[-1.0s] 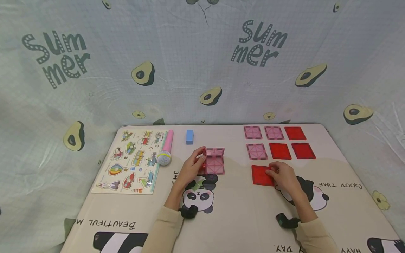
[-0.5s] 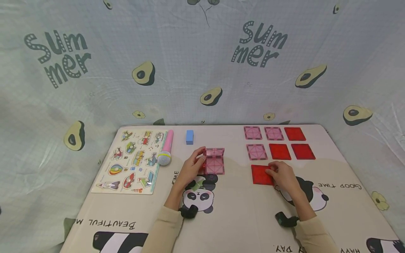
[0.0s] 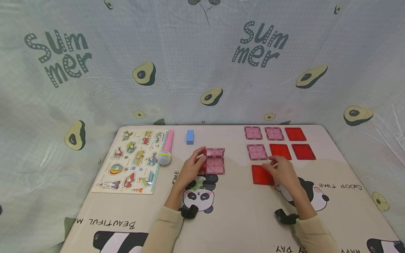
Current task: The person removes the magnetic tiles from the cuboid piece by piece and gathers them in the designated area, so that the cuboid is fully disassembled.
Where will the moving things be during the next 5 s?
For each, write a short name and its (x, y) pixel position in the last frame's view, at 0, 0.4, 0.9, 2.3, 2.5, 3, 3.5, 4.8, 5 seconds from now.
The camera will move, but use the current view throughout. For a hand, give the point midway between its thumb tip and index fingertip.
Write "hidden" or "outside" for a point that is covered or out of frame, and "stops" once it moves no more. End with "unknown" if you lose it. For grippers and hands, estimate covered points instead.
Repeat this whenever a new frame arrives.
pink translucent square magnetic tile: (216, 153) (216, 153) (216, 153) (214, 152) (214, 152) (214, 151) (215, 149) (234, 148) (237, 148)
right hand: (263, 162) (255, 156) (239, 151) (217, 151) (217, 150) (217, 149) (218, 149) (235, 148) (239, 148)

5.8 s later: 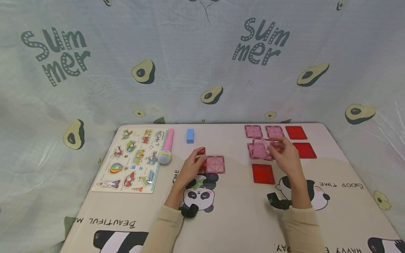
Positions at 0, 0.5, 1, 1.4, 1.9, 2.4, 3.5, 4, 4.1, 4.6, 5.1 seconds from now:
pink translucent square magnetic tile: (263, 149) (276, 153) (285, 161) (287, 168) (290, 172) (289, 174) stops
left hand: (203, 152) (203, 152) (203, 152) (203, 152) (203, 152) (203, 151) (202, 152) (198, 152) (197, 153) (194, 155) (192, 155)
right hand: (268, 143) (280, 145) (288, 152) (290, 159) (294, 168) (294, 170) (270, 150) (249, 148) (246, 148) (232, 156) (226, 159)

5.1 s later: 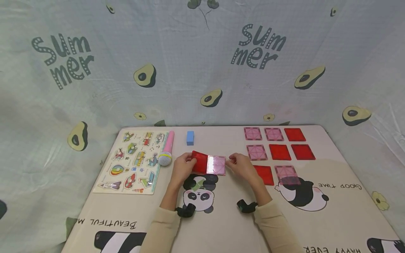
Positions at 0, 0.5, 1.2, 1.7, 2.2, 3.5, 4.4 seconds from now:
pink translucent square magnetic tile: (216, 165) (219, 164) (220, 164) (219, 163) (226, 159) (281, 156) (306, 164)
red square magnetic tile: (200, 163) (201, 163) (201, 165) (200, 165) (201, 165) (201, 166) (219, 174)
left hand: (192, 156) (194, 158) (193, 161) (193, 161) (192, 161) (192, 161) (210, 172)
right hand: (225, 161) (224, 162) (223, 162) (223, 160) (230, 157) (287, 154) (313, 161)

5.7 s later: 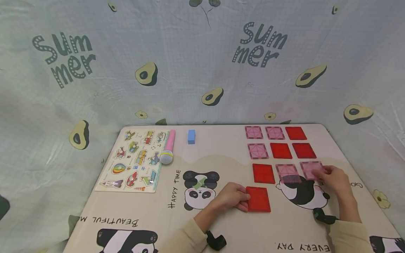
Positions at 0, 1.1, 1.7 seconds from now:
red square magnetic tile: (258, 199) (270, 203) (270, 203)
left hand: (248, 197) (258, 199) (253, 195)

